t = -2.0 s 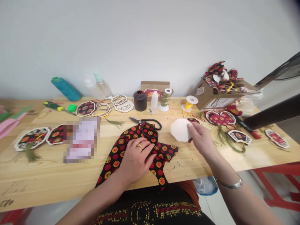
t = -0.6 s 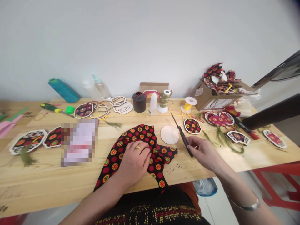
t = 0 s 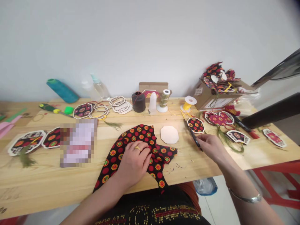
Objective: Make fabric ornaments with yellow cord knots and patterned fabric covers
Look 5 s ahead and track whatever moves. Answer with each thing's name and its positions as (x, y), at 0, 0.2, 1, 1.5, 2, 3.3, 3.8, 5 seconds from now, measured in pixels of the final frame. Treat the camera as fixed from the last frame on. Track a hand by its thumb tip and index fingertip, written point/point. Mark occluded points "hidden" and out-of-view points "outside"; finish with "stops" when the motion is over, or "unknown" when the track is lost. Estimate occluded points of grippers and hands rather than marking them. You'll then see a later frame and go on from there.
pale octagonal wooden template: (169, 134) (169, 134) (169, 134) (169, 134) (169, 134) (169, 134) (168, 134) (200, 170)
black scissors: (194, 136) (198, 136) (190, 138) (190, 138) (190, 138) (216, 139) (220, 144) (220, 144)
black fabric with red and yellow dots: (135, 152) (135, 152) (129, 149) (129, 148) (130, 149) (130, 148) (131, 151) (143, 155)
left hand: (149, 153)/(151, 152) (149, 154)/(151, 152) (142, 149)/(144, 151) (143, 149)/(144, 150) (142, 149)/(144, 147) (142, 148)/(144, 145) (143, 151)/(146, 149) (150, 137)/(150, 139)
right hand: (194, 138)/(196, 146) (197, 137)/(198, 144) (207, 134)/(210, 138) (210, 134)/(210, 135) (170, 143)/(171, 137) (209, 143)/(209, 137) (170, 141)/(167, 125) (213, 173)/(180, 155)

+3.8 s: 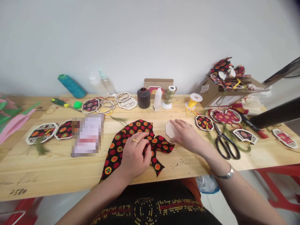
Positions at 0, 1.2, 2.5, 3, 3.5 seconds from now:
pale octagonal wooden template: (172, 129) (203, 163) (170, 138) (178, 134) (180, 133)
black fabric with red and yellow dots: (136, 144) (146, 148) (146, 138) (146, 141) (147, 145)
left hand: (148, 145)/(150, 144) (155, 132)/(154, 134) (122, 157)/(127, 140) unknown
right hand: (174, 137)/(171, 121) (219, 167)/(184, 150) (170, 147)/(169, 130) (176, 142)/(177, 127) (179, 140)/(178, 127)

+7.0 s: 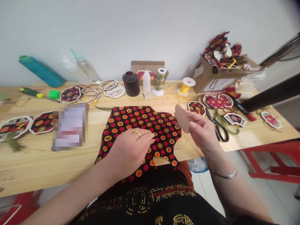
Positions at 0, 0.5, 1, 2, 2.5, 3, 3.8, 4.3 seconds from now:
pale octagonal wooden template: (183, 119) (168, 127) (169, 130) (168, 131) (168, 132) (168, 132) (175, 119) (168, 132)
left hand: (151, 142)/(154, 139) (157, 146)/(156, 128) (155, 146)/(156, 128) (154, 146)/(155, 129) unknown
right hand: (187, 121)/(180, 110) (167, 137)/(168, 118) (168, 139)/(167, 120) (176, 133)/(173, 126) (171, 141)/(168, 124) (171, 141)/(168, 123) (179, 130)/(177, 109) (185, 122)/(170, 111)

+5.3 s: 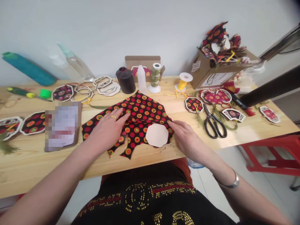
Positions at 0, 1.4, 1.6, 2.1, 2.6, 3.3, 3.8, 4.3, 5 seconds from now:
black fabric with red and yellow dots: (133, 124) (137, 114) stops
left hand: (124, 124)/(129, 114) (139, 139)/(148, 125) (140, 139)/(148, 127) (139, 139)/(146, 127) (139, 139)/(145, 127) (139, 139)/(146, 130) (139, 139)/(147, 130) (136, 139)/(147, 129) (144, 146)/(158, 142)
right hand: (179, 135)/(168, 123) (157, 135)/(154, 123) (155, 152)/(153, 126) (161, 144)/(158, 120) (165, 151)/(155, 125) (163, 148)/(153, 127) (162, 147)/(153, 127) (162, 147)/(152, 126) (195, 103)/(189, 97)

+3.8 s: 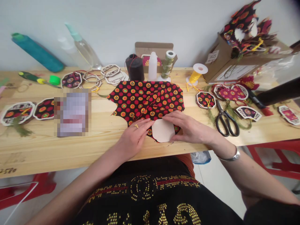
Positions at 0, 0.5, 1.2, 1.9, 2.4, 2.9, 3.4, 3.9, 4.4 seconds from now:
left hand: (147, 131)/(156, 122) (144, 131)/(156, 122) (152, 138)/(166, 135) (140, 129)/(151, 125) (141, 128)/(131, 133) (144, 122)/(139, 124) (138, 124)/(133, 132) (147, 123)/(140, 131) (152, 120)/(140, 129)
right hand: (170, 140)/(161, 119) (170, 140)/(161, 119) (213, 96)/(206, 89) (172, 135)/(162, 134) (173, 136)/(164, 135) (172, 137)/(162, 134) (172, 137)/(162, 133) (170, 138)/(160, 134) (162, 140)/(163, 134)

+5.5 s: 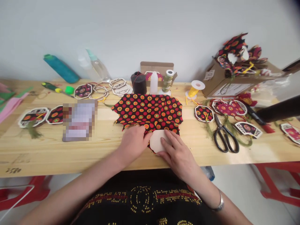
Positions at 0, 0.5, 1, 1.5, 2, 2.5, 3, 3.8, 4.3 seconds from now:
pale octagonal wooden template: (159, 141) (160, 141) (162, 141) (162, 140) (160, 138) (156, 131) (154, 133) (157, 130) (156, 131)
left hand: (151, 132)/(145, 139) (152, 131)/(146, 138) (160, 131)/(160, 125) (165, 137)/(165, 134) (160, 138)/(153, 138) (152, 131)/(150, 128) (150, 129)/(152, 127) (147, 129)/(148, 128) (154, 134)/(156, 128)
right hand: (160, 151)/(162, 140) (160, 151)/(161, 139) (162, 153)/(162, 139) (162, 152)/(162, 139) (174, 142)/(173, 130) (174, 123)/(159, 133) (157, 133)/(160, 137) (161, 130)/(163, 133) (160, 130)/(163, 135)

